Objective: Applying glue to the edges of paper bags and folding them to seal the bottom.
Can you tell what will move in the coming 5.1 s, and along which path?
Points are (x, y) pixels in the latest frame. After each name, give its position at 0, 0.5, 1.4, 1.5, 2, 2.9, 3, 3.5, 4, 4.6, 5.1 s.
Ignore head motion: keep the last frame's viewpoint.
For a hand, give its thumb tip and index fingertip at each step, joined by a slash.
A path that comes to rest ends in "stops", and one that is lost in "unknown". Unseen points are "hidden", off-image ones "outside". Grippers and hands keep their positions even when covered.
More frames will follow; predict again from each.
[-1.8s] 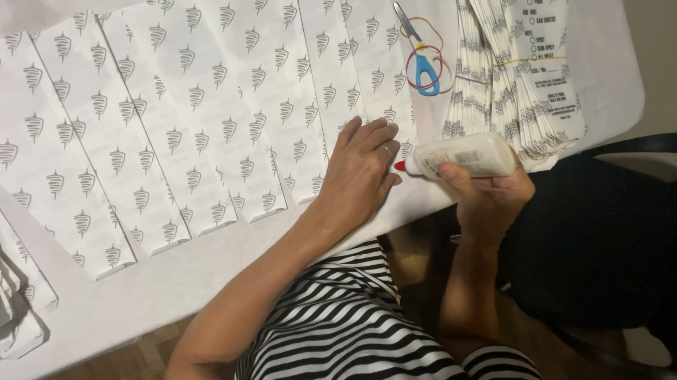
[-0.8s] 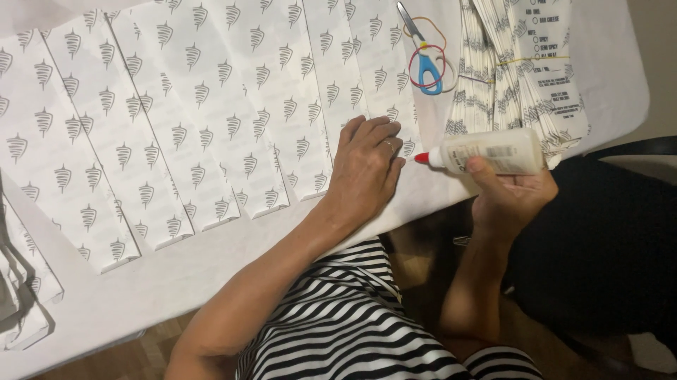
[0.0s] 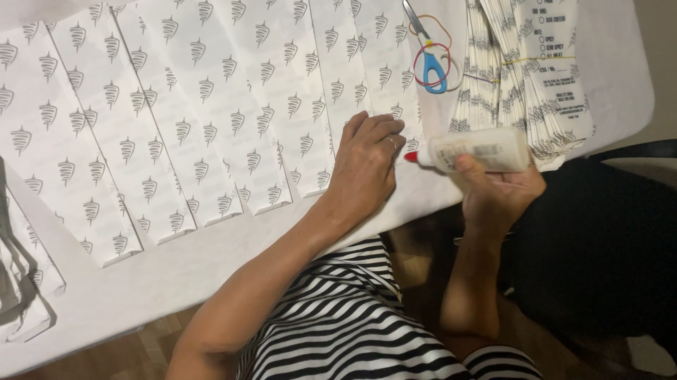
white glue bottle with red tip: (473, 152) (496, 163) (445, 160) (453, 161) (439, 161) (365, 177) (354, 180) (383, 175) (401, 170) (328, 186) (335, 183)
left hand: (386, 153)/(402, 140) (348, 164)/(354, 168) (365, 183)/(358, 163) (362, 175)/(358, 162) (349, 164)/(358, 162) (315, 210)/(309, 180) (315, 211)/(309, 179) (310, 189)/(311, 179) (300, 179)/(309, 179) (263, 226)/(251, 203) (262, 218)/(251, 197)
right hand: (457, 156)/(482, 142) (483, 165)/(515, 141) (426, 169)/(450, 154) (438, 166)/(467, 148) (415, 172)/(442, 151) (346, 193)/(367, 173) (341, 194)/(361, 175) (360, 187)/(385, 166) (385, 180)/(405, 157) (317, 200)/(334, 179) (324, 199)/(338, 179)

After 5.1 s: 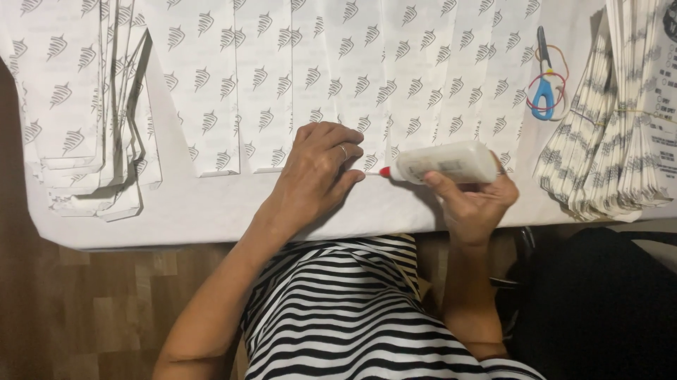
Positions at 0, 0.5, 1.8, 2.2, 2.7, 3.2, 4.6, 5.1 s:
white glue bottle with red tip: (443, 165) (408, 164) (376, 151) (361, 154) (400, 149) (305, 144) (317, 142) (217, 147)
left hand: (363, 176)/(359, 154) (352, 156)/(359, 156) (309, 176)/(303, 157) (304, 160)/(306, 156) (275, 154)/(280, 153) (262, 183)/(256, 156) (196, 157)/(198, 155) (205, 188)/(193, 158)
right hand: (426, 176)/(447, 161) (392, 176)/(415, 158) (361, 165)/(381, 148) (343, 166)/(362, 148) (386, 162)/(410, 141) (292, 159)/(308, 138) (304, 155)/(322, 133) (203, 168)/(218, 143)

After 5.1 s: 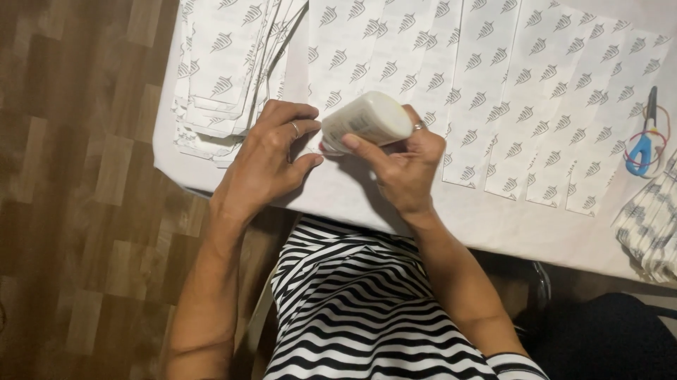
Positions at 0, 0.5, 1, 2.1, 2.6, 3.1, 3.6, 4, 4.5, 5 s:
white glue bottle with red tip: (365, 123) (406, 129) (360, 125) outside outside outside stops
left hand: (317, 160)/(319, 129) (320, 146)/(317, 128) (304, 132)/(317, 130) (496, 167)/(475, 166) (606, 209)/(612, 207) (586, 202)/(585, 201) (588, 208)/(583, 207) (586, 202)/(577, 201) (578, 199)/(573, 198) (572, 197)/(585, 197)
right hand: (341, 140)/(363, 120) (385, 143)/(406, 127) (336, 142)/(358, 124) outside outside (623, 211)/(628, 204) (618, 212)/(626, 207) (619, 208)/(619, 208) (616, 204)/(628, 209) (619, 202)/(633, 194)

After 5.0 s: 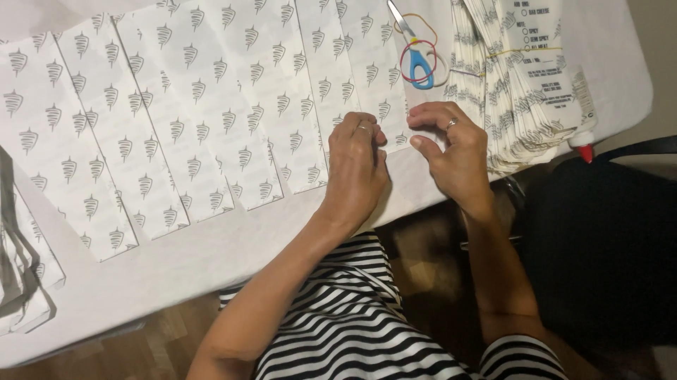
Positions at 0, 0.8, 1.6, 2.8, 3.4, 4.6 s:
left hand: (377, 152)/(381, 148) (380, 149)/(381, 143) (379, 167)/(370, 152) (339, 162)/(334, 169) (330, 166)/(334, 166) (300, 182)/(301, 177)
right hand: (409, 136)/(411, 124) (403, 134)/(412, 123) (412, 130)/(406, 122) (361, 154)/(368, 159) (359, 149)/(363, 146) (350, 154)/(345, 147)

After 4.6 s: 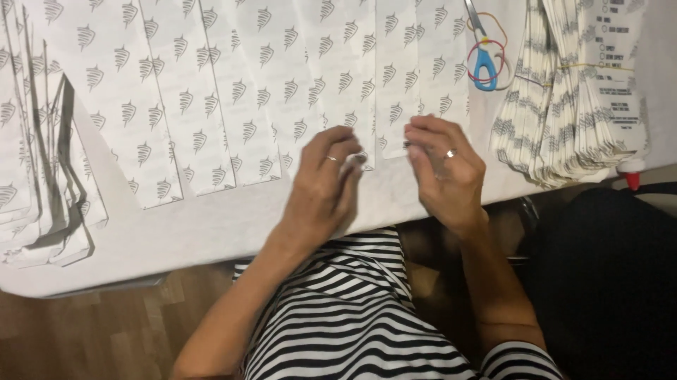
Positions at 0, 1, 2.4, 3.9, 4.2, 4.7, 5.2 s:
left hand: (357, 162)/(359, 157) (348, 168)/(339, 169) (364, 159)/(342, 155) (295, 179)/(289, 177) (292, 170)/(285, 171) (291, 169)/(286, 172) (301, 160)/(290, 160)
right hand: (412, 142)/(408, 134) (366, 168)/(366, 164) (370, 153)/(370, 149) (312, 175)/(312, 172) (313, 168)/(319, 169) (311, 165)/(319, 161) (315, 160)/(315, 160)

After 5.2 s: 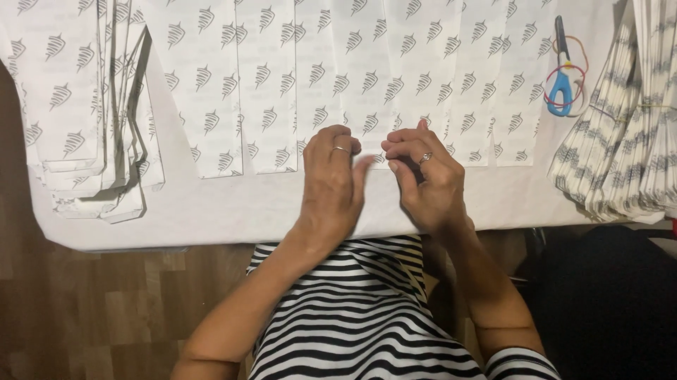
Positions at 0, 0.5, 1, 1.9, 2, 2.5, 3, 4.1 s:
left hand: (371, 155)/(358, 154) (355, 157)/(359, 154) (314, 169)/(313, 160) (310, 165)/(302, 167) (309, 163)/(303, 167) (304, 161)/(301, 158) (295, 156)/(297, 148) (246, 178)/(243, 162)
right hand: (386, 158)/(387, 158) (366, 160)/(384, 155) (337, 175)/(337, 164) (329, 168)/(333, 166) (330, 165)/(334, 164) (329, 161)/(337, 162) (331, 156)/(331, 152) (277, 176)/(276, 167)

